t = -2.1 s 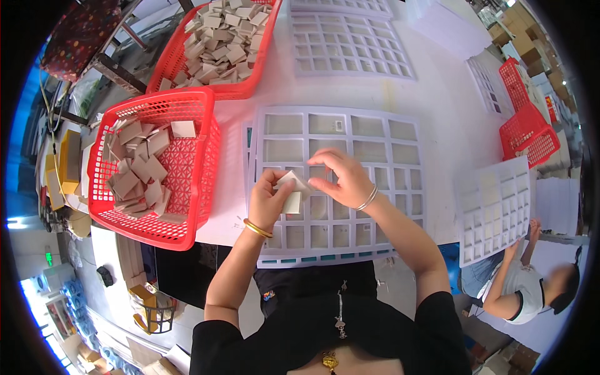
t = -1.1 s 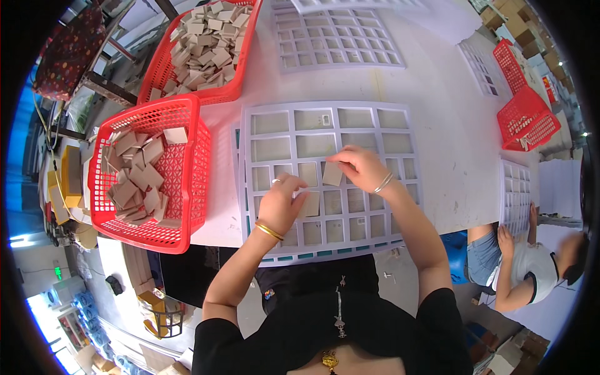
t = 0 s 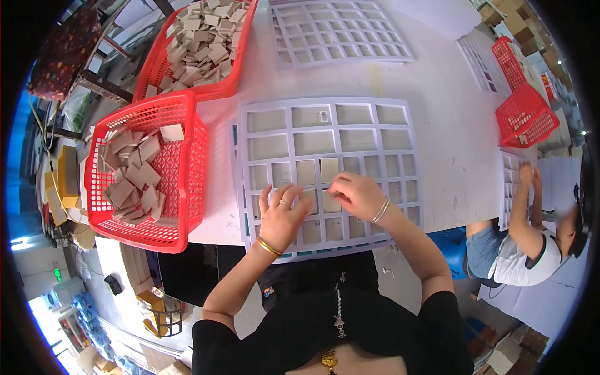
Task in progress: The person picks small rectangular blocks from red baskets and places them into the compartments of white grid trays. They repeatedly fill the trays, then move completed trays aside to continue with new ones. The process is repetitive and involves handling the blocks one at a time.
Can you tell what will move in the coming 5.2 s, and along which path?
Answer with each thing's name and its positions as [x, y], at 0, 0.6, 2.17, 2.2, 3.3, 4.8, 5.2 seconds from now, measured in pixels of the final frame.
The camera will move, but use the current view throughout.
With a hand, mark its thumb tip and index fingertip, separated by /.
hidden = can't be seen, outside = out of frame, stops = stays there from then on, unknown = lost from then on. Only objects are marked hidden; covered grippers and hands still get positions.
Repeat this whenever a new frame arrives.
white grid tray with grey cells: [330, 173] [330, 173] [330, 173] [330, 173] [330, 173] [340, 166] [436, 165]
large beige block: hidden hidden [133, 132] [149, 130] [350, 100] [314, 109] [314, 109]
large beige block: hidden hidden [130, 120] [145, 116] [314, 143] stops
left hand: [301, 212]/[308, 199] [286, 218]/[293, 208] [125, 139]/[118, 131] [135, 137]/[127, 125] [297, 143]/[297, 132] [248, 197]/[236, 182] [380, 191]/[380, 162]
right hand: [336, 197]/[335, 192] [336, 186]/[332, 177] [317, 174]/[313, 148] [307, 167]/[305, 136] [361, 107]/[362, 94] [411, 190]/[422, 179] [503, 186]/[506, 184]

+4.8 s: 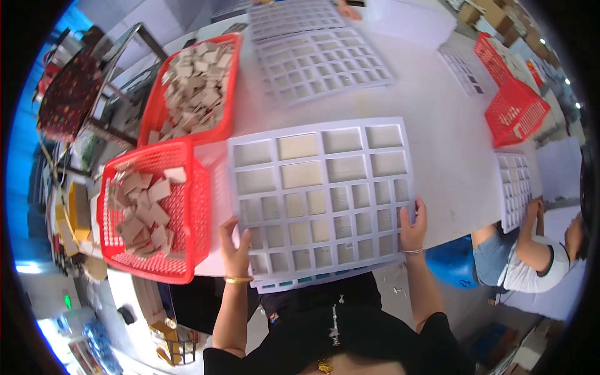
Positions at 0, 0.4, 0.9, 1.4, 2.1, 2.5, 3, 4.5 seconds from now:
white grid tray with grey cells: [323, 199] [424, 179] [476, 194] [515, 187] stops
large beige block: hidden hidden hidden hidden [233, 189] [303, 157] [297, 170] [290, 174]
large beige block: hidden hidden hidden hidden [236, 192] [326, 159] [360, 144] [286, 150]
left hand: [247, 234]/[235, 221] [366, 216]/[363, 188] [276, 235]/[267, 214] [167, 251]/[165, 226] [239, 211]/[225, 173] [304, 178]/[298, 142] [291, 185]/[297, 160] [181, 133]/[186, 116]
right hand: [402, 209]/[412, 197] [499, 184]/[501, 182] [464, 155]/[472, 140] [394, 155]/[389, 131] [292, 199]/[286, 159] [338, 160]/[340, 126] [373, 148]/[376, 130] [287, 178]/[287, 162]

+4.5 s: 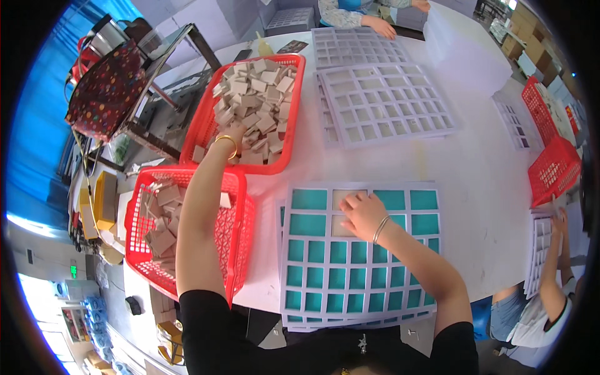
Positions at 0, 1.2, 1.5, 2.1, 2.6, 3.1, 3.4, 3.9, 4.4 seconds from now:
bunch of small beige blocks: hidden [313, 191] [325, 222] [314, 262] [324, 262] [336, 269] [336, 273] [335, 279] [334, 286]
small beige block: hidden hidden [343, 207] [342, 251] stops
small beige block: hidden hidden hidden hidden [343, 256] [368, 247] [363, 248] hidden hidden
left hand: [237, 148]/[244, 131] [318, 189]/[321, 163] [326, 220]/[321, 208] [315, 260]/[311, 250] [330, 256]/[326, 253] [335, 264]/[331, 259] [335, 265]/[327, 263] [336, 275]/[328, 273] [332, 260]/[333, 261]
right hand: [344, 224]/[346, 206] [336, 194]/[338, 185] [354, 218]/[358, 211] [341, 242]/[342, 234] [353, 261]/[343, 248] [375, 243]/[374, 236] [368, 244]/[365, 238] [359, 259]/[353, 259] [339, 281]/[340, 272]

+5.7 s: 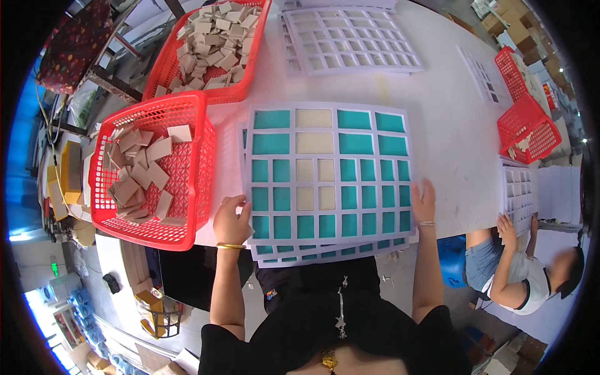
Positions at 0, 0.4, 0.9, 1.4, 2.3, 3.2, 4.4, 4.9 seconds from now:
white grid tray with teal cells: [329, 171] [359, 161] [461, 179] [516, 199] stops
small beige block: hidden hidden hidden [324, 177] [316, 173] [299, 183] stops
large beige block: hidden hidden hidden hidden hidden [275, 168] [306, 154] [303, 154]
large beige block: hidden hidden hidden hidden hidden [242, 179] [307, 126] [305, 127]
left hand: [248, 204]/[245, 196] [262, 206]/[257, 191] [410, 192]/[413, 185] [255, 163]/[256, 158] [164, 187]/[151, 167] [252, 177]/[239, 156] [302, 121]/[302, 117] [289, 133]/[297, 131]
right hand: [409, 186]/[420, 178] [441, 196]/[443, 188] [515, 193]/[523, 187] [338, 177]/[332, 167] [324, 168]/[321, 160] [300, 173]/[299, 166] [324, 161]/[322, 154] [303, 145]/[306, 122]

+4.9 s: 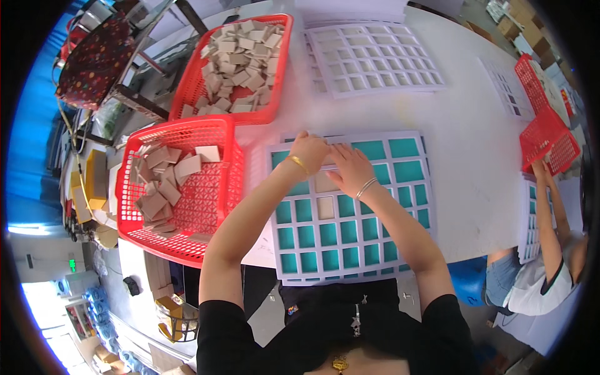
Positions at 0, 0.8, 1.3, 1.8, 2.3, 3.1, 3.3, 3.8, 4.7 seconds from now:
bunch of small beige blocks: hidden hidden [235, 65] [319, 152] [299, 192] [288, 212] [296, 222] [299, 219] [261, 228]
small beige block: hidden hidden hidden [343, 154] [352, 193] [347, 200] stops
left hand: [317, 156]/[324, 154] [253, 125]/[255, 96] [245, 64]/[235, 59] [326, 143]/[320, 139] [306, 186]/[295, 174] [299, 212]/[288, 196] [304, 224]/[296, 206] [307, 226]/[300, 212] [269, 228]/[263, 222]
right hand: [331, 169]/[333, 146] [328, 190]/[334, 159] [330, 180]/[333, 157] [350, 157]/[350, 147] [355, 186]/[354, 180] [333, 224]/[333, 216] [335, 229]/[336, 224] [336, 231]/[336, 231] [354, 226]/[350, 224]

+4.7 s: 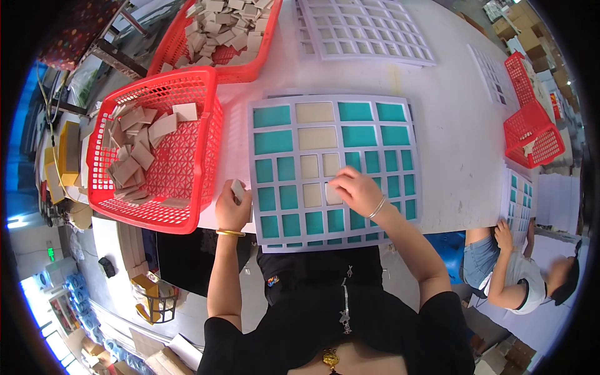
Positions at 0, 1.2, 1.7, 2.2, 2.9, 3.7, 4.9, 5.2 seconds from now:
white grid tray with teal cells: [334, 165] [460, 179] [521, 202] stops
bunch of small beige blocks: [238, 190] [402, 187] [393, 186] [310, 185] [296, 174] [296, 168] [311, 185] [318, 183]
small beige block: [333, 193] [463, 208] hidden hidden hidden hidden hidden hidden
small beige block: hidden hidden hidden [315, 172] [319, 155] stops
left hand: [247, 191]/[241, 185] [405, 197]/[403, 181] [405, 198]/[396, 191] [310, 182]/[310, 181] [293, 170]/[293, 161] [300, 159]/[293, 158] [311, 179]/[307, 176] [316, 175]/[315, 172]
right hand: [338, 188]/[333, 186] [504, 201]/[504, 200] [443, 177]/[444, 156] [326, 161]/[325, 159] [331, 151]/[319, 145] [343, 152]/[339, 143] [350, 177]/[355, 172] [346, 180]/[347, 174]

